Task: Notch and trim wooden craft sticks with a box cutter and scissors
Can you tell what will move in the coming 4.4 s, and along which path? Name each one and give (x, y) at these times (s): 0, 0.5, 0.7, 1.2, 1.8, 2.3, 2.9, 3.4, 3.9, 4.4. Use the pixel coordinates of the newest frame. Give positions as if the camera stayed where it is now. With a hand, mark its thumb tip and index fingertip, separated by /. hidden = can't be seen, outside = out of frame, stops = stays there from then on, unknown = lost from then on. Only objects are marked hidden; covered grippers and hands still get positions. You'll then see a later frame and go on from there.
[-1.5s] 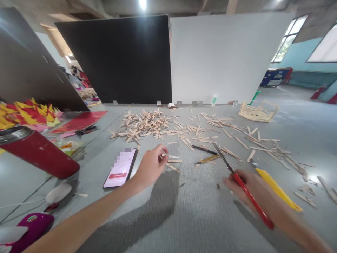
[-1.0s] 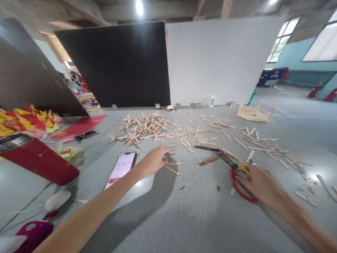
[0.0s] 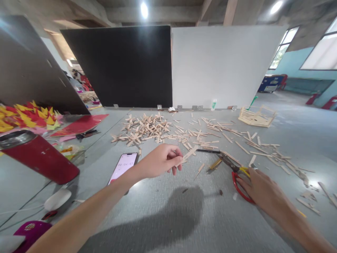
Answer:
red and yellow handled scissors: (236, 169) (236, 168) (236, 167) (236, 168) (235, 168) (236, 168) (235, 168) (235, 165) (222, 177) (221, 174)
wooden craft stick: (189, 154) (193, 165) (201, 171) (185, 144) (175, 154) (169, 178) stops
wooden craft stick: (179, 164) (179, 164) (179, 164) (179, 164) (179, 164) (178, 164) (183, 154) (186, 150) (186, 150) (198, 160)
left hand: (182, 159)/(180, 166) (188, 165)/(187, 172) (188, 169)/(191, 172) (179, 154)/(176, 155) (174, 152)/(169, 159) (176, 167)/(175, 160) (181, 158)/(179, 159) (185, 153)/(185, 155) (183, 152)/(187, 154) (173, 161)/(197, 168)
right hand: (239, 176)/(242, 179) (238, 176)/(243, 179) (239, 176)/(242, 178) (238, 176)/(243, 179) (238, 176)/(244, 180) (238, 176)/(243, 179) (239, 176)/(243, 180) (231, 176)/(242, 176) (224, 184)/(229, 183) (226, 180)/(226, 175)

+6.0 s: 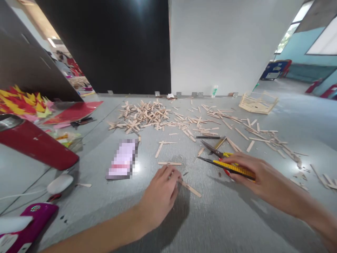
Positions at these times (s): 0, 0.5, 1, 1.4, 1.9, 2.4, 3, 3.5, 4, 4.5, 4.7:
yellow box cutter: (232, 168) (203, 154) (215, 165) (203, 171) (203, 173) (207, 182) (201, 184) (204, 182) (203, 188) (213, 174) (213, 172)
left hand: (172, 185)/(183, 184) (186, 218)/(196, 195) (190, 214)/(196, 193) (189, 211)/(195, 193) (191, 210)/(196, 190) (192, 212)/(198, 186) (190, 206)/(196, 186) (191, 208)/(196, 186) stops
right hand: (230, 173)/(221, 164) (213, 162)/(217, 152) (200, 173)/(202, 177) (194, 178)/(193, 183) (192, 179)/(193, 186) (191, 180)/(196, 192) (193, 182)/(195, 192) (194, 182)/(199, 194) (190, 182)/(198, 192) (193, 174)/(200, 184) (192, 174)/(200, 184)

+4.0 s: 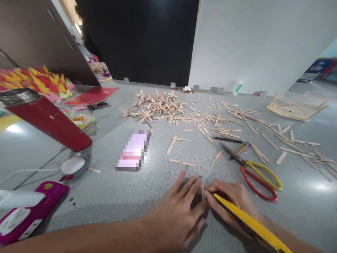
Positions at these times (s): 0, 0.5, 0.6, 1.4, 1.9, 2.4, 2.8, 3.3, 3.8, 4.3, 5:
yellow box cutter: (250, 223) (256, 198) (255, 195) (257, 209) (258, 220) (264, 212) (260, 209) (261, 200) (262, 195) (259, 195) (258, 197)
wooden craft stick: (203, 191) (206, 192) (206, 193) (206, 192) (205, 191) (207, 191) (199, 184) (204, 190) (204, 190) (208, 194) (209, 193)
left hand: (203, 221)/(210, 196) (201, 220)/(213, 196) (202, 221)/(213, 196) (202, 220)/(212, 196) (198, 225)/(211, 193) (199, 217)/(205, 188) (197, 211)/(201, 196) (195, 230)/(211, 226) (186, 203)/(203, 209) (192, 215)/(216, 209) (200, 222)/(218, 200)
right hand: (206, 191)/(214, 204) (209, 181)/(216, 194) (208, 181)/(216, 194) unknown

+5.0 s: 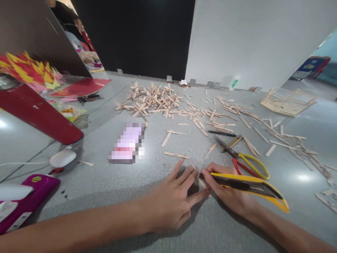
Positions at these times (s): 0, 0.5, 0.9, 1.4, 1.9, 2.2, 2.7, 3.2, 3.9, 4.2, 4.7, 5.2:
yellow box cutter: (246, 185) (249, 199) (250, 188) (249, 190) (251, 198) (253, 189) (249, 193) (255, 200) (249, 185) (248, 200) (252, 197) (257, 186)
wooden craft stick: (202, 183) (202, 182) (202, 182) (202, 183) (201, 181) (202, 182) (202, 182) (202, 182) (202, 182) (202, 182) (202, 182) (196, 195)
left hand: (193, 209)/(210, 190) (193, 208)/(207, 189) (194, 211)/(209, 188) (193, 212)/(210, 190) (195, 211)/(211, 189) (194, 212)/(212, 190) (195, 214)/(211, 190) (195, 211)/(212, 188) (195, 212)/(211, 191) (195, 214)/(209, 191) (194, 212)/(209, 191) (184, 187)/(186, 189)
right hand: (203, 173)/(210, 185) (202, 175)/(213, 189) (203, 170)/(213, 187) (202, 171)/(212, 188) (202, 175)/(212, 190) (203, 171)/(214, 189) (202, 171)/(212, 187) (202, 176)/(214, 191) (202, 172)/(209, 186) (201, 173)/(213, 188) (202, 173)/(213, 190) (207, 166)/(214, 185)

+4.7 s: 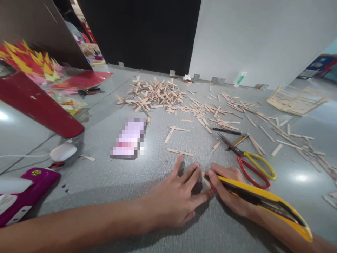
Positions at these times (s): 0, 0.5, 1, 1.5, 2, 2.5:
yellow box cutter: (261, 198) (266, 187) (265, 187) (259, 186) (262, 193) (264, 191)
wooden craft stick: (206, 180) (200, 194) (201, 187) (199, 186) (193, 199) (194, 189)
left hand: (197, 210)/(214, 190) (188, 184)/(190, 187) (190, 185)/(193, 185) (180, 180)/(187, 185) (187, 191)/(189, 193) (181, 184)/(191, 196)
right hand: (207, 172)/(218, 189) (213, 165)/(219, 184) (212, 169)/(213, 175) (210, 171)/(212, 177) (217, 167)/(211, 168) (217, 167)/(213, 177)

